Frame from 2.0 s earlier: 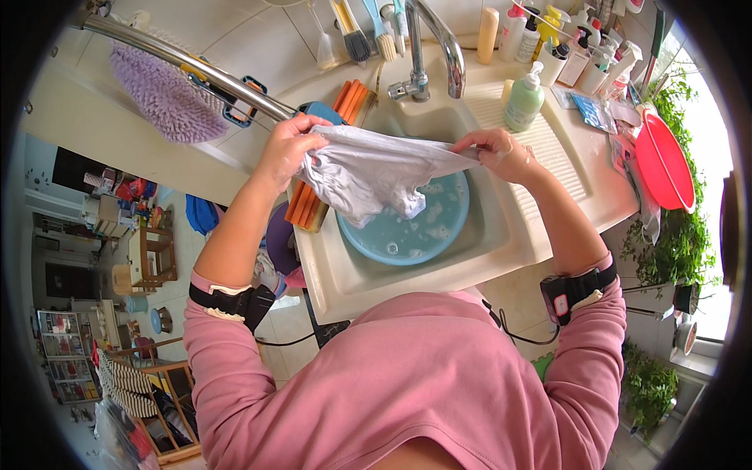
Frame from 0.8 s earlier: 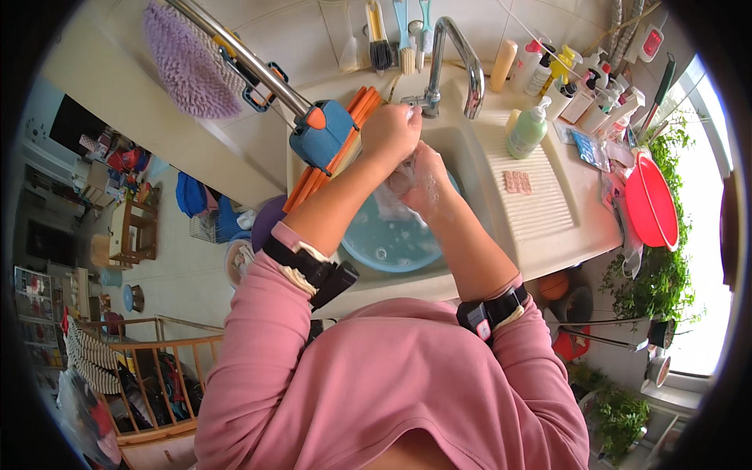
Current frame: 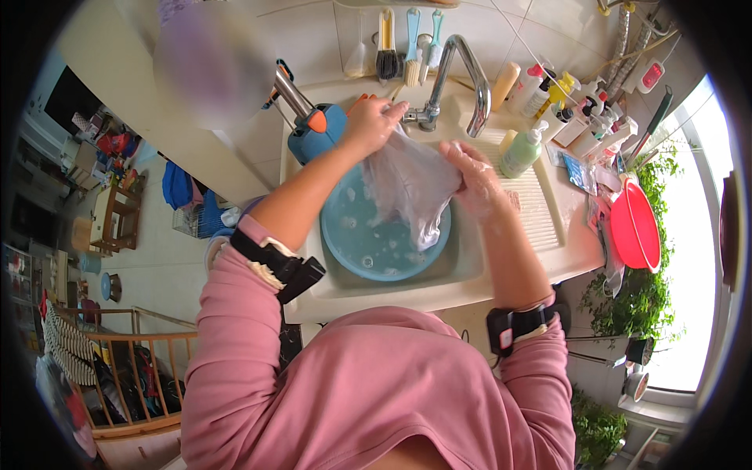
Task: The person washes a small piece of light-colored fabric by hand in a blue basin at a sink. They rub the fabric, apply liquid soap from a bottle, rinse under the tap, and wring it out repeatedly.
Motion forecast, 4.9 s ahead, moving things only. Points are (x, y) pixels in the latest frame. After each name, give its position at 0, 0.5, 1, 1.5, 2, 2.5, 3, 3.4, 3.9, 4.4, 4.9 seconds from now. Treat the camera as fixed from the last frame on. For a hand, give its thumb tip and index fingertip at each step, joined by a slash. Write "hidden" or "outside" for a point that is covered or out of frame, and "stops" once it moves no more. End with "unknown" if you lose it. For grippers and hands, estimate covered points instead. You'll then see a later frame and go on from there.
small light-gray fabric garment: (411, 182) (405, 178) (424, 194) (402, 190) (396, 203) (393, 195) (403, 209) (401, 189) (408, 206) (420, 173) (405, 189)
left hand: (410, 112)/(391, 124) (392, 169)/(381, 159) (452, 152)/(437, 146) (426, 136)/(407, 146) (448, 139)/(427, 144) (380, 175)/(375, 170) (433, 148)/(421, 162) (447, 159)/(438, 166) (437, 147)/(426, 157) (396, 152)/(387, 145) (411, 170)/(408, 169)
right hand: (447, 149)/(440, 147) (479, 180)/(477, 167) (441, 141)/(417, 139) (422, 154)/(404, 157) (414, 172)/(408, 173) (454, 146)/(437, 155) (432, 151)/(413, 150) (445, 150)/(421, 141) (436, 151)/(409, 153) (447, 156)/(434, 157) (440, 141)/(423, 148)

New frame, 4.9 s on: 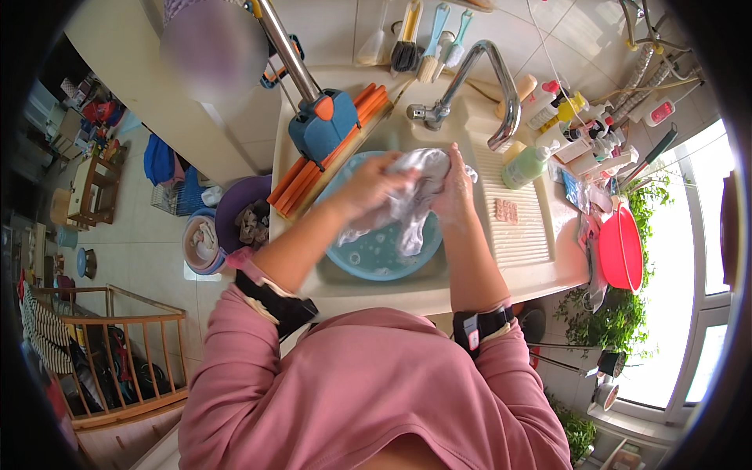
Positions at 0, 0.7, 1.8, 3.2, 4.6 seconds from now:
small light-gray fabric garment: (411, 192) (415, 203) (422, 186) (413, 204) (412, 215)
left hand: (423, 175)/(418, 172) (446, 151)/(433, 151) (457, 159)/(442, 163) (411, 190)/(422, 166) (445, 175)/(427, 183)
right hand: (452, 146)/(434, 150) (443, 150)/(421, 148) (444, 156)/(421, 147) (441, 179)/(418, 170) (436, 182)/(412, 176)

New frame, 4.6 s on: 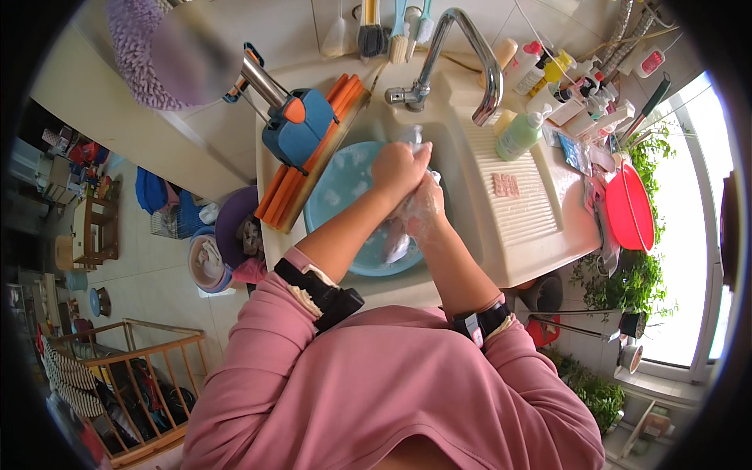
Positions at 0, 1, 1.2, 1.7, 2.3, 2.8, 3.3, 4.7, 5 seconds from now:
small light-gray fabric garment: (405, 206) (401, 195) (401, 162) (406, 182) (387, 186) (394, 166) (398, 185) (385, 150) (405, 166)
left hand: (434, 158)/(416, 170) (416, 155)/(399, 169) (413, 150)/(401, 169) (402, 145)/(393, 162) (399, 147)/(392, 164) (412, 160)/(393, 168) (406, 151)/(392, 166) (378, 140)/(387, 105) (406, 164)/(417, 129)
right hand: (426, 167)/(400, 164) (410, 154)/(392, 159) (411, 151)/(395, 156) (407, 147)/(386, 157) (400, 150)/(382, 159) (403, 151)/(392, 151) (392, 156)/(372, 156) (424, 179)/(434, 196) (433, 167)/(394, 173)

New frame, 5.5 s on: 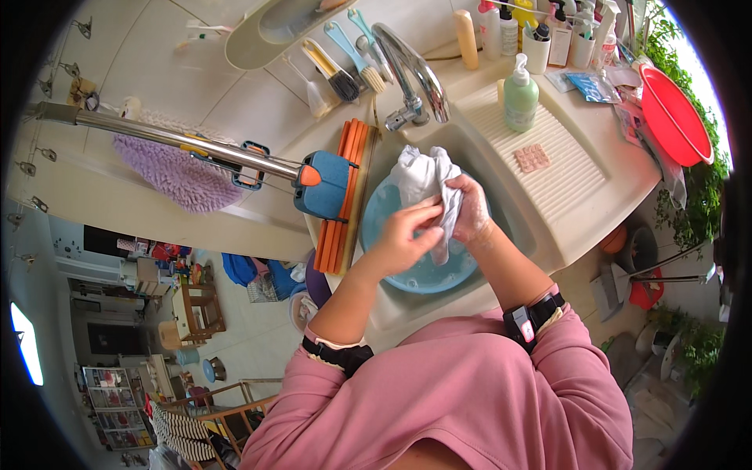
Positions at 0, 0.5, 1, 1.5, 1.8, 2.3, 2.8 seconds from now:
small light-gray fabric garment: (428, 188) (422, 214) (418, 197) (436, 198) (431, 208) (428, 209) (409, 202)
left hand: (433, 226)/(434, 203) (393, 197)/(423, 193) (384, 189)/(382, 185) (438, 187)/(422, 189) (435, 169)/(429, 180) (409, 156)/(403, 164) (386, 144)/(395, 144)
right hand: (452, 180)/(421, 176) (420, 189)/(407, 194) (438, 180)/(428, 177) (430, 151)/(415, 169) (416, 159)/(407, 173) (408, 166)/(395, 175) (405, 149)/(384, 166)

